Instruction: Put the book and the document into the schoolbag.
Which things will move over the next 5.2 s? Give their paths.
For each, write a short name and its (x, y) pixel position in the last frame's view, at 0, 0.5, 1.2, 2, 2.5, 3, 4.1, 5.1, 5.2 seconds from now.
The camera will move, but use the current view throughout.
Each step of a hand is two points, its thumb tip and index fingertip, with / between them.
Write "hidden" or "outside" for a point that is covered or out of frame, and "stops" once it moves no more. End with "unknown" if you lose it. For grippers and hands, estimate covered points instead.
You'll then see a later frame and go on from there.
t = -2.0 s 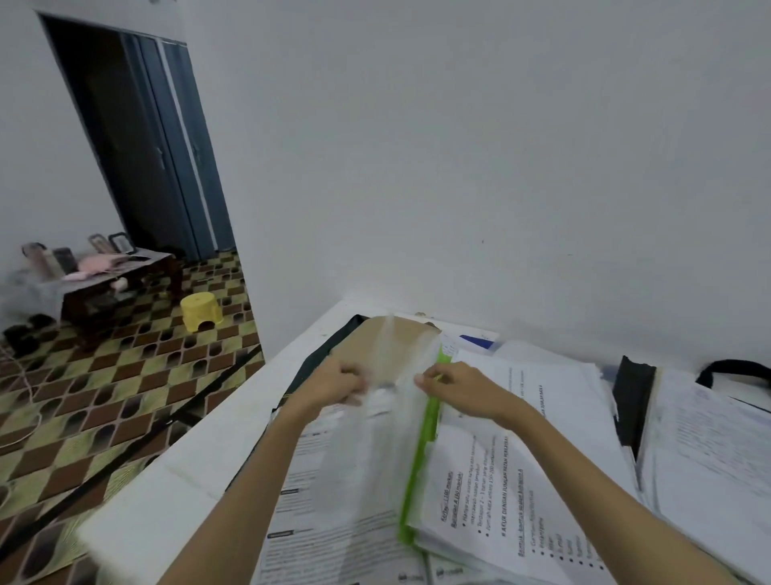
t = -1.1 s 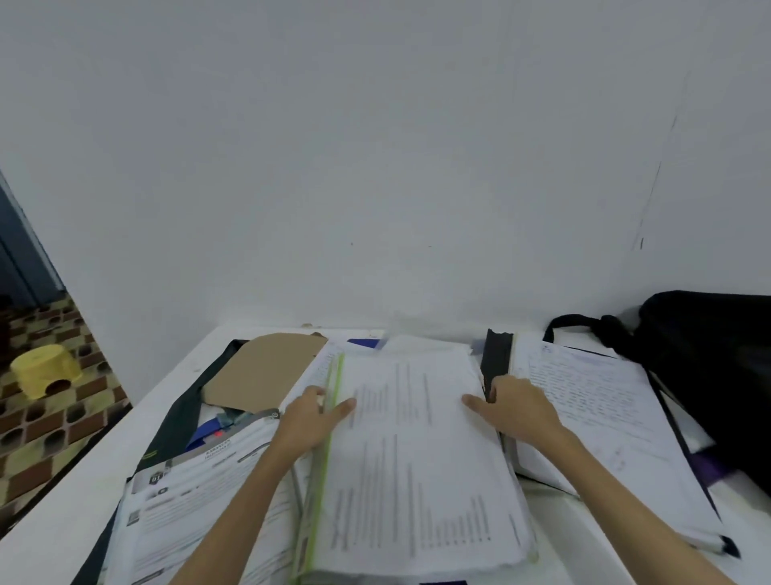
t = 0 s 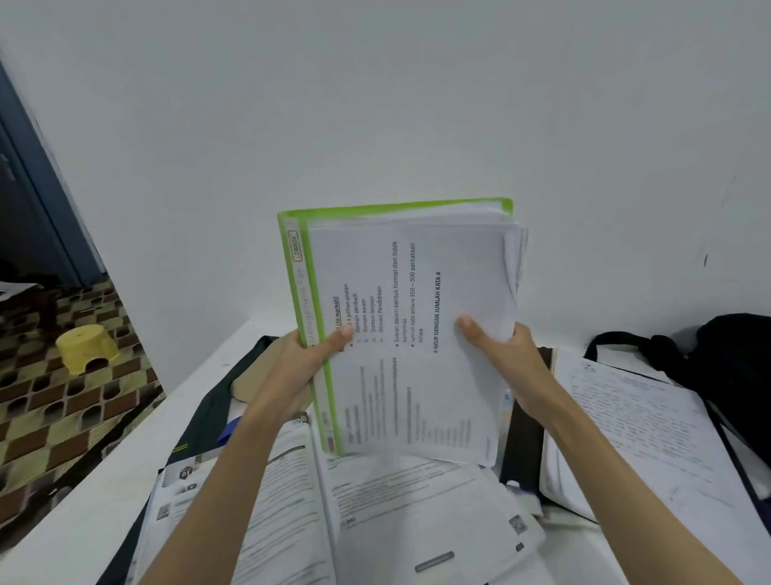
green-edged document file: (404, 332) (398, 327) (387, 324) outside outside outside outside outside outside
black backpack: (735, 374) (735, 374) (735, 374) (735, 374) (735, 374) outside outside outside outside
left hand: (351, 330)/(352, 324) (369, 348)/(360, 323) (365, 373)/(361, 354) outside outside outside/(763, 328) outside outside outside
right hand: (460, 320)/(456, 319) (444, 346)/(454, 323) (453, 339)/(464, 331) outside outside outside outside outside outside

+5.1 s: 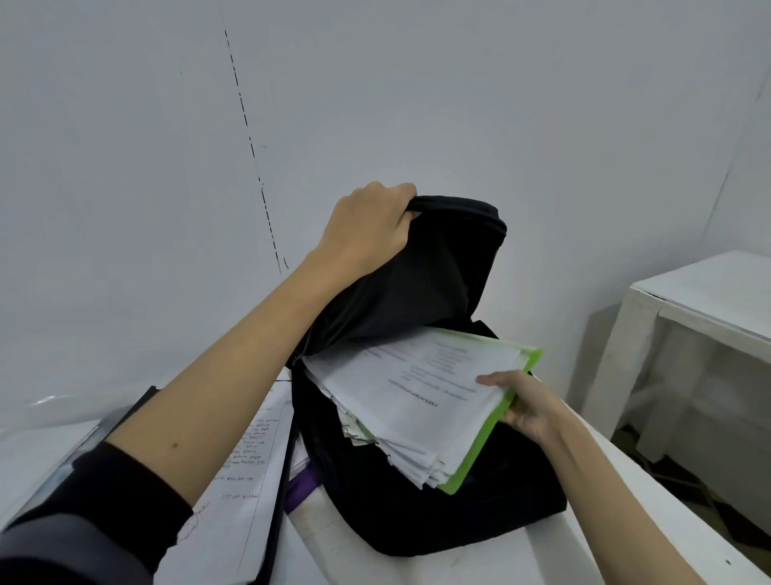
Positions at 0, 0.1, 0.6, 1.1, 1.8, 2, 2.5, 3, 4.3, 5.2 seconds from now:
green-edged document file: (422, 392) (426, 391) (404, 367) (404, 372) (419, 426) stops
black-edged document file: (239, 489) (239, 489) (239, 489) (239, 489) (239, 489) (239, 489) (239, 489) (25, 525) (209, 430) (161, 361)
black backpack: (416, 386) (414, 383) (426, 385) (430, 393) (439, 409) (441, 404) (399, 387) stops
left hand: (413, 198)/(400, 206) (404, 193)/(392, 203) (422, 193)/(414, 198) (430, 204)/(424, 213) (402, 293)/(398, 302) (402, 375)/(392, 388) outside outside (94, 422)/(108, 400) outside/(40, 393)
right hand: (476, 383)/(472, 372) (480, 393)/(479, 377) (426, 380)/(428, 377) (428, 376)/(438, 404) (486, 342)/(491, 381) (428, 328)/(436, 367) (105, 478)/(126, 492) outside/(17, 527) (241, 395)/(260, 400) (135, 414)/(160, 381)

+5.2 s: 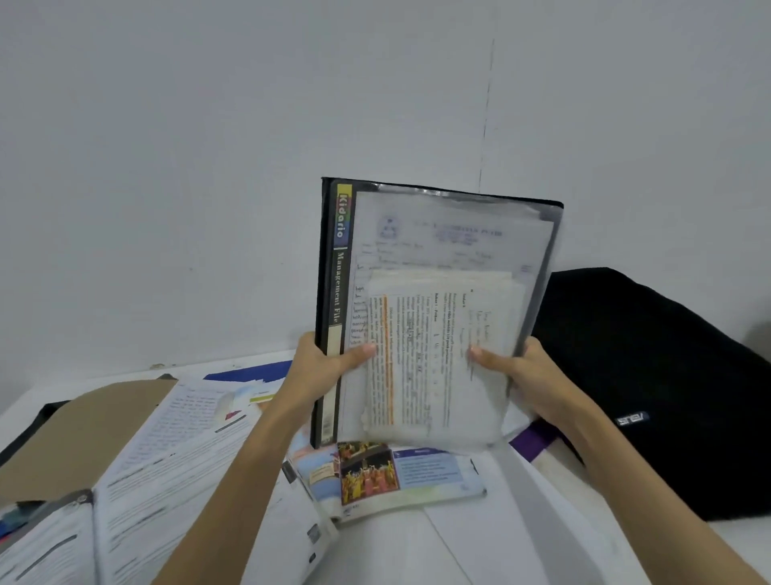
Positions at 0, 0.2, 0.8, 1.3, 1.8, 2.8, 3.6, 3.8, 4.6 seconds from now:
black-edged document file: (431, 316) (513, 318) outside (770, 332) (733, 349) (676, 370) (651, 364) (652, 360) (650, 355)
black backpack: (657, 386) (657, 386) (657, 386) (692, 411) outside outside outside outside outside
left hand: (384, 345)/(358, 329) (463, 329)/(455, 312) (738, 487)/(702, 400) (527, 321)/(541, 314) (647, 205)/(642, 232) (695, 208)/(691, 231) (700, 192)/(704, 217) (689, 191)/(693, 218) (696, 191)/(710, 215)
right hand: (469, 355)/(461, 332) (569, 336)/(556, 311) outside outside (721, 374)/(706, 378) (767, 348)/outside (694, 367)/(680, 372) (707, 384)/(701, 379) (666, 394)/(645, 366)

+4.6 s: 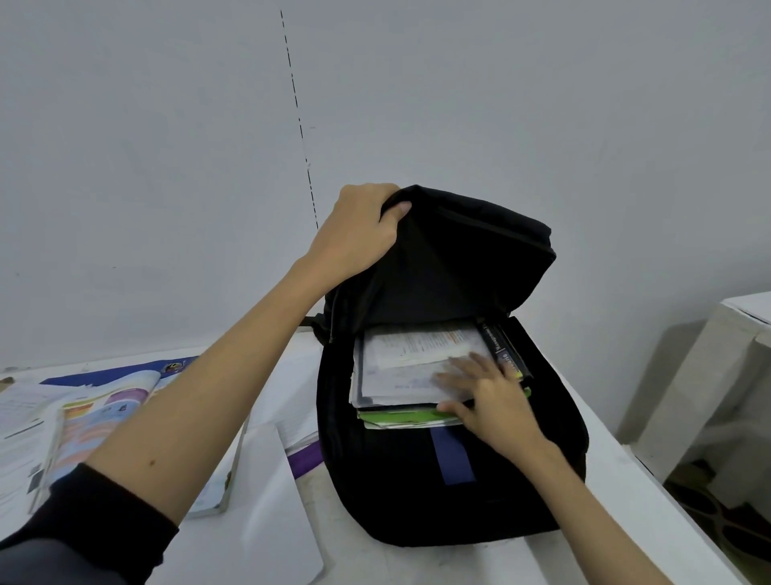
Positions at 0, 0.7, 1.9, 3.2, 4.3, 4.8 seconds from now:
black-edged document file: (428, 364) (400, 398) stops
OMG Modul workbook: (18, 464) (18, 464) outside outside outside outside
black backpack: (443, 374) (448, 399) hidden (245, 345) stops
left hand: (404, 194)/(395, 220) (368, 296)/(368, 313) outside outside outside outside
right hand: (435, 405)/(435, 375) (397, 297)/(395, 293) outside outside/(28, 480) outside outside

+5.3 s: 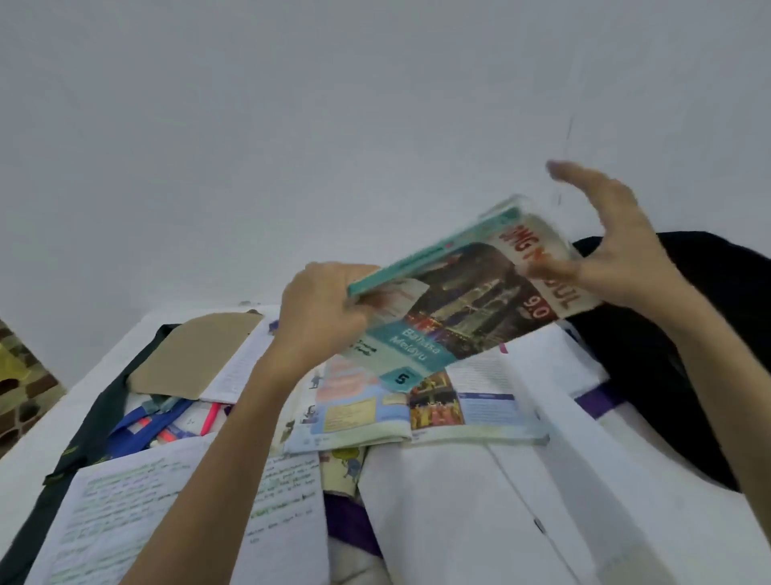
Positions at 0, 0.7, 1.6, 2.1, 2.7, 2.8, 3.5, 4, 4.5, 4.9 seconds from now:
OMG Modul workbook: (464, 296) outside outside outside outside (765, 314) (721, 304) (741, 303) hidden hidden
Bahasa Melayu textbook: (410, 404) (410, 404) (410, 404) (410, 404) (410, 404) (410, 404) (410, 404) (410, 404) (410, 404) (423, 379)
black backpack: (693, 350) outside outside outside outside outside outside (766, 338) (753, 358) (659, 333)
left hand: (377, 296)/(383, 311) outside (685, 194)/(696, 220) outside outside outside outside outside (720, 297)/(708, 301) (376, 388)/(362, 381)
right hand: (506, 264)/(537, 170) outside outside outside outside (769, 324)/(758, 320) (763, 341)/(749, 322) outside (742, 265)/(728, 275) (474, 387)/(460, 375)

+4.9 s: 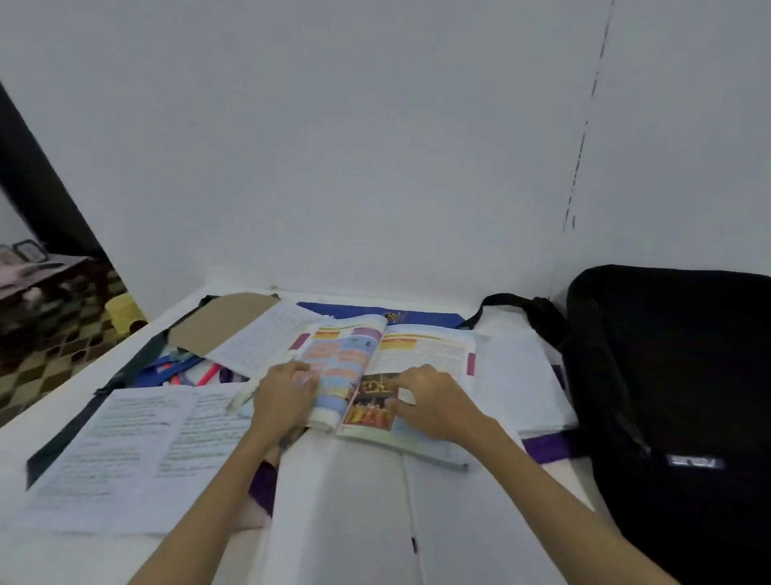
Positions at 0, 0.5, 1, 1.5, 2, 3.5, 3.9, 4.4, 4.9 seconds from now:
Bahasa Melayu textbook: (361, 380) (325, 366) (314, 365) (328, 369) (336, 364) (372, 299) (490, 326) outside outside
black backpack: (681, 404) (681, 404) (681, 404) (681, 404) (681, 404) (681, 404) (681, 404) (685, 443) (608, 397)
left hand: (312, 378)/(307, 370) (287, 352)/(288, 355) (404, 368)/(415, 382) (291, 356)/(284, 348) (380, 312)/(385, 290) (384, 322)/(384, 311) (486, 268)/(522, 250) (769, 552)/(756, 507) (590, 341)/(613, 353)
right hand: (387, 395)/(387, 383) (336, 366)/(342, 376) (423, 333)/(438, 342) (341, 366)/(354, 358) (398, 295)/(396, 312) (443, 275)/(509, 212) (589, 325)/(579, 283) outside outside

